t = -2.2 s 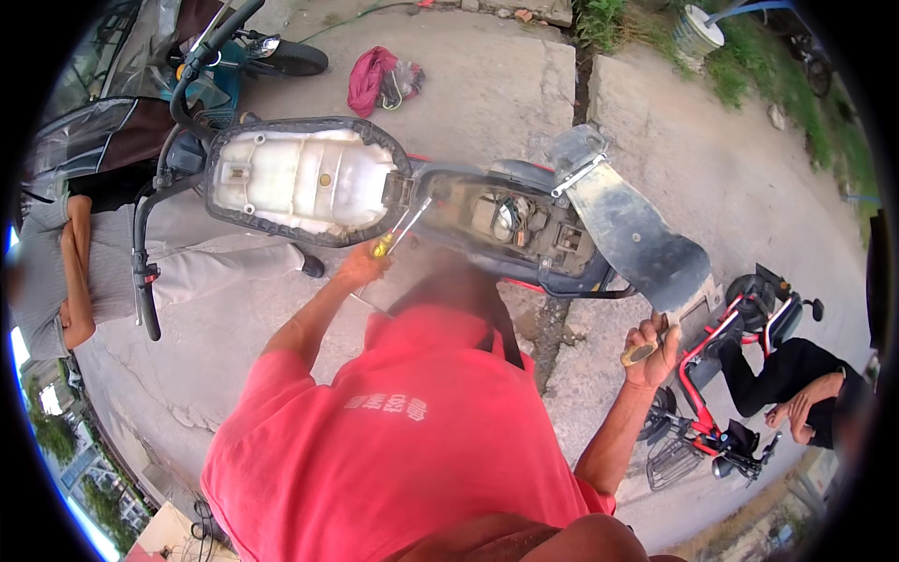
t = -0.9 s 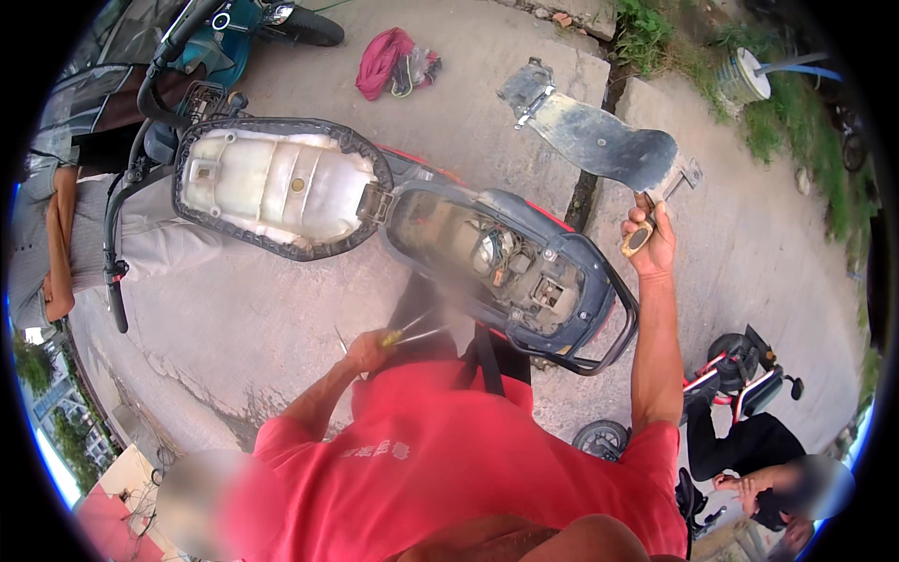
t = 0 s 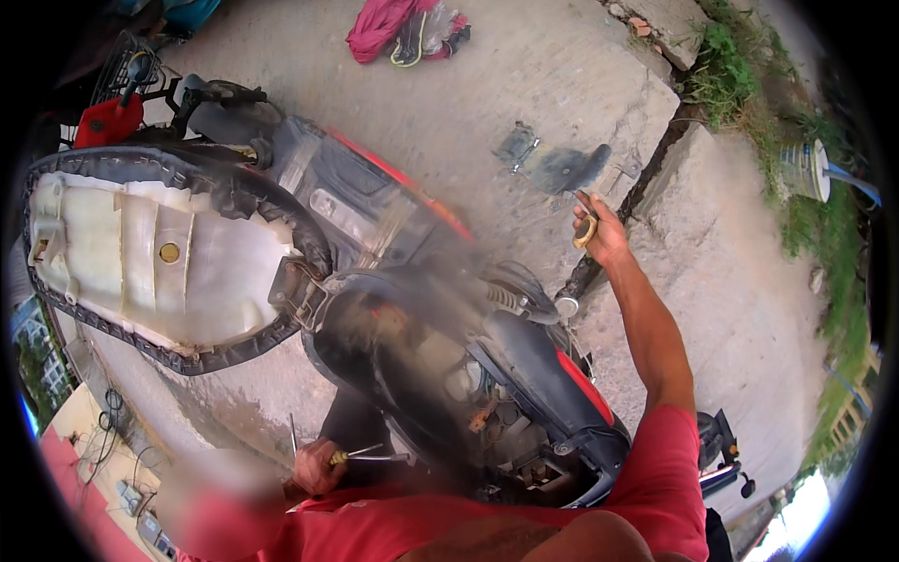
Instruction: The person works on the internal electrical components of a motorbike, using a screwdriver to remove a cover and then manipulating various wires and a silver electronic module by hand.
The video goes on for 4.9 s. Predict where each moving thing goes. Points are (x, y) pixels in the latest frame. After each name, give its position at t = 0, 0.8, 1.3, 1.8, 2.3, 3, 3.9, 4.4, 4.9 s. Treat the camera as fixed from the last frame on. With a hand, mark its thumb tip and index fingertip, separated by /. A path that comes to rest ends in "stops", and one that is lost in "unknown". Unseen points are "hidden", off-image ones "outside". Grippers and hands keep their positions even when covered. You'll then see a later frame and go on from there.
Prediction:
dark metal cover plate: (559, 166) (552, 203) stops
yellow screwdriver and socket wrench: (348, 455) (337, 451) (305, 421) (338, 406) (296, 362) (380, 167) (361, 211) stops
yellow-handled scissors: (586, 225) (612, 310) (510, 408) (394, 509) (333, 403) hidden hidden hidden hidden
silver ribbed controller module: (444, 351) (444, 351) (444, 351) (444, 351) (444, 351) (444, 351) (444, 351) (444, 351) (435, 386)
wire bundle with connectors: (480, 385) (480, 385) (480, 385) (480, 385) (480, 385) (480, 385) (480, 385) (484, 360) (438, 365)
left hand: (344, 465)/(335, 456) (331, 449)/(324, 443) (323, 435)/(318, 421) (378, 436)/(366, 420) (323, 375)/(320, 366) (336, 244)/(336, 242) (356, 429)/(361, 418) (498, 415)/(517, 390) (379, 393)/(395, 347)
right hand: (593, 194)/(581, 193) (606, 276)/(599, 282) (502, 438)/(508, 388) (385, 525)/(381, 470) (560, 457)/(593, 393) (594, 452)/(622, 393) (591, 424)/(617, 375) (589, 416)/(614, 370) (588, 417)/(616, 374)

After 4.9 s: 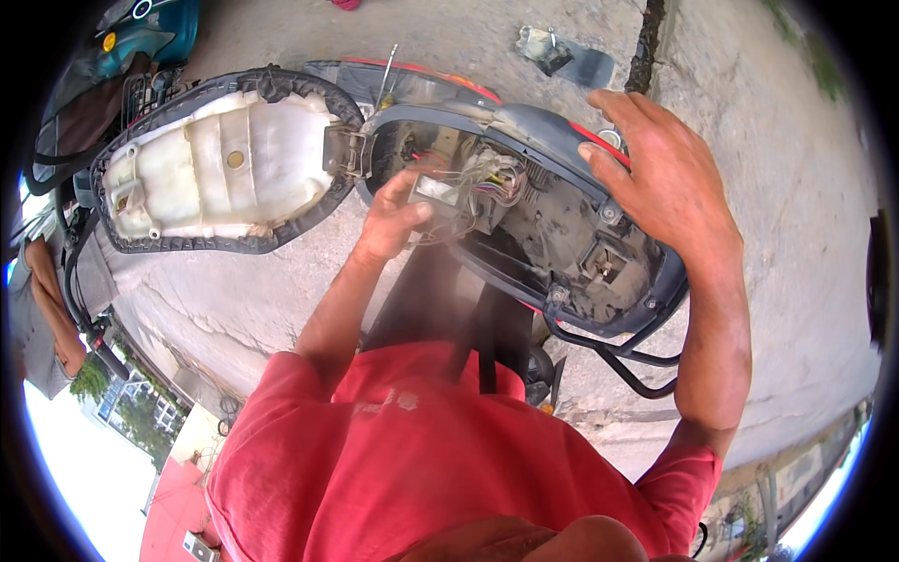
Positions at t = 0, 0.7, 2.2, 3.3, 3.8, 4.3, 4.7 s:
silver ribbed controller module: (485, 208) (485, 188) (536, 221) (514, 229) stops
orange terminal block: hidden (474, 155) (494, 169) (472, 180) (472, 180) (469, 185) (439, 179)
small black terminal cover: hidden hidden (489, 152) (467, 166) (467, 166) (463, 172) (437, 162)
wire bundle with connectors: (478, 180) (429, 174) (442, 156) (406, 184) stops
left hand: (427, 209)/(434, 171) (357, 148)/(390, 143) (459, 184)/(453, 157) (451, 209)/(489, 209) (471, 196)/(508, 196) (467, 212)/(443, 177) (447, 192)/(420, 156)
right hand: (599, 149)/(607, 104) (560, 199)/(563, 162) (538, 187)/(527, 188) (508, 199)/(508, 197) (499, 214)/(512, 199) (496, 225)/(518, 205) (494, 232)/(524, 204)

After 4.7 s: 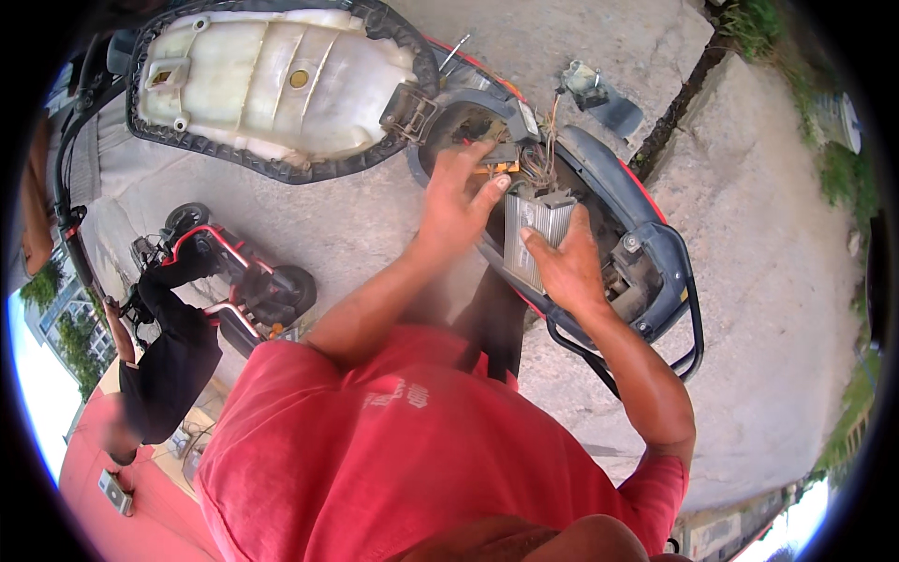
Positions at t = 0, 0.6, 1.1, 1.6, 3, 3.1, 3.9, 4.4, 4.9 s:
orange terminal block: (496, 169) (481, 156) (482, 174) (495, 180) (485, 180) (485, 179) (484, 183) (475, 189) (489, 202)
small black terminal cover: (497, 153) (472, 141) (482, 161) (482, 172) (453, 153) (448, 154) (457, 174) hidden hidden
left hand: (501, 181)/(486, 142) (463, 161)/(464, 147) (459, 160)/(459, 141) (482, 187)/(486, 158) (437, 152)/(461, 135) (430, 151)/(459, 135) (484, 189)/(476, 160) (470, 193)/(463, 168) (475, 204)/(462, 154)
right hand: (529, 230)/(557, 214) (524, 236)/(552, 214) (532, 227)/(558, 209) (531, 228)/(558, 211) (533, 237)/(563, 213) (532, 237)/(563, 213) (533, 237)/(565, 215) (541, 251)/(567, 213) (555, 264)/(564, 214)

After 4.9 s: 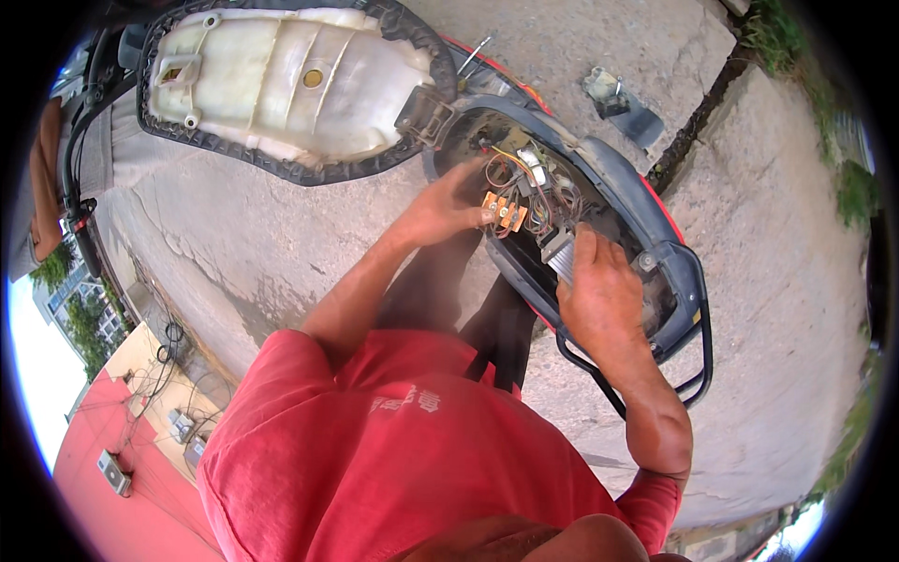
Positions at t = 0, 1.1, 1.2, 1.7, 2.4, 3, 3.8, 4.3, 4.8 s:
silver ribbed controller module: (565, 259) (624, 243) (628, 245) (637, 231) (648, 195) (655, 178) (672, 253) (658, 257) (642, 238)
orange terminal block: (504, 212) (537, 203) (537, 203) (517, 140) (507, 125) (503, 126) (514, 151) (534, 201) (527, 186)
wire bundle with connectors: (538, 183) (565, 168) (574, 165) (573, 169) (562, 152) (547, 156) (569, 184) (574, 213) (589, 177)
left hand: (491, 213)/(479, 160) (510, 118)/(519, 108) (530, 145)/(538, 118) (535, 153)/(542, 128) (539, 128)/(538, 104) (536, 132)/(535, 108) (536, 168)/(552, 123) (543, 216)/(580, 147) (604, 214)/(621, 161)
right hand: (568, 279)/(581, 229) (621, 250)/(650, 196) (632, 240)/(660, 188) (641, 243)/(662, 191) (659, 190)/(687, 162) (651, 195)/(705, 168) (699, 296)/(688, 291) (697, 307)/(670, 298) (684, 292)/(631, 279)

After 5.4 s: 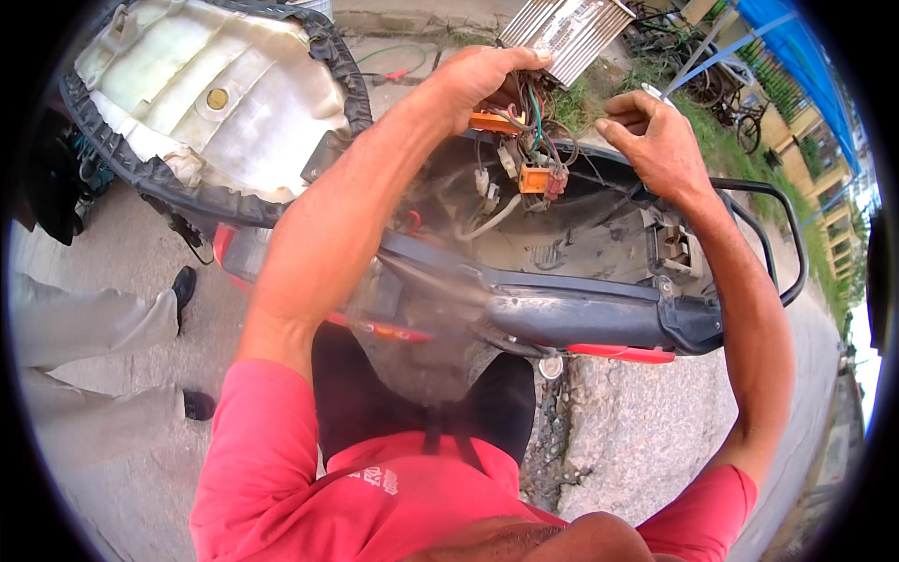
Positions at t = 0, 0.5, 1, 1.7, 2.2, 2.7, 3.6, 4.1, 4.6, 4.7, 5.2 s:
silver ribbed controller module: (567, 28) (568, 32) (565, 36) (569, 46) (572, 47) (587, 51) (644, 85) (637, 81) (655, 107) (656, 107) (663, 118)
orange terminal block: (496, 122) (496, 122) (496, 122) (496, 122) (496, 122) (496, 122) (541, 168) (545, 194) (565, 240) stops
wire bundle with connectors: (531, 119) (531, 130) (530, 130) (533, 122) (534, 127) (536, 134) (574, 171) (574, 163) (567, 172) stops
left hand: (546, 59)/(545, 81) (541, 55)/(540, 81) (541, 55)/(536, 78) (536, 45)/(542, 70) (536, 48)/(542, 72) (561, 66)/(549, 89) (572, 158)/(537, 142) (548, 170)/(525, 154) (541, 214)/(506, 198) (545, 207)/(506, 197) (554, 183)/(536, 161)
right hand: (604, 126)/(617, 106) (543, 178)/(565, 169) (556, 177)/(559, 168) (582, 162)/(583, 149) (579, 182)/(577, 166) (566, 134)/(584, 132) (659, 67)/(653, 75) (660, 67)/(677, 58) (691, 101)/(694, 79) (694, 109)/(695, 83) (707, 129)/(708, 86)

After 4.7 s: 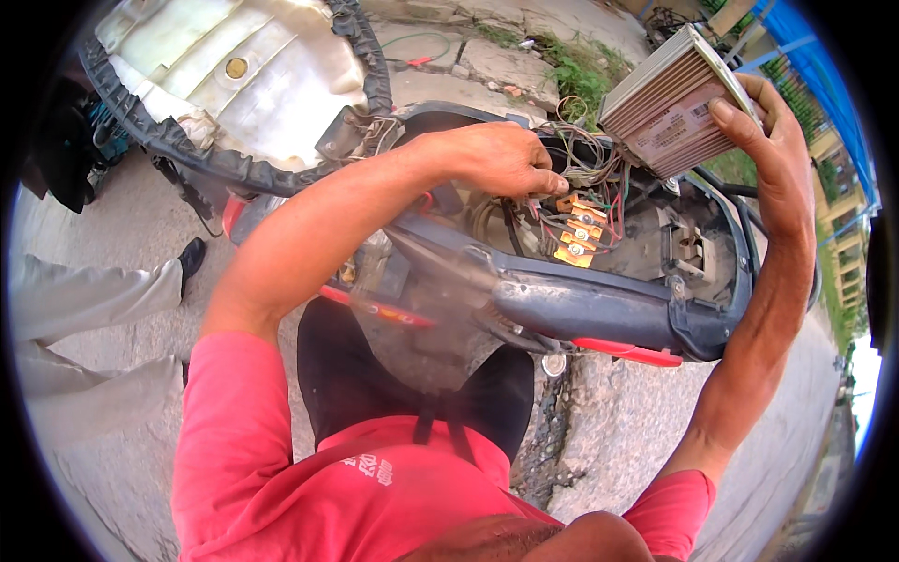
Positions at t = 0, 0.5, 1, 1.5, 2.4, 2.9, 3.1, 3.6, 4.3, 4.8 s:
silver ribbed controller module: (677, 104) (684, 115) (674, 135) (676, 130) (672, 126) (660, 151) (648, 148) (592, 203) (601, 220) (601, 220)
wire bundle with connectors: (583, 166) (586, 166) (578, 174) (581, 140) (554, 87) (557, 102) (550, 104) (565, 126) (575, 134) (569, 152)
left hand: (560, 197)/(520, 185) (570, 174)/(553, 151) (580, 159)/(584, 142) (579, 117)/(573, 117) (534, 32)/(535, 34) (548, 31)/(551, 40) (550, 31)/(554, 42) (572, 58)/(579, 68) (563, 101)/(541, 107) (501, 241)/(525, 216)
right hand: (715, 107)/(717, 84) (728, 127)/(730, 87) (723, 167)/(726, 97) (724, 154)/(721, 120) (700, 177)/(696, 141) (694, 193)/(693, 135) (688, 176)/(688, 90) (594, 199)/(589, 149) (602, 144)/(595, 151) (620, 144)/(608, 152)

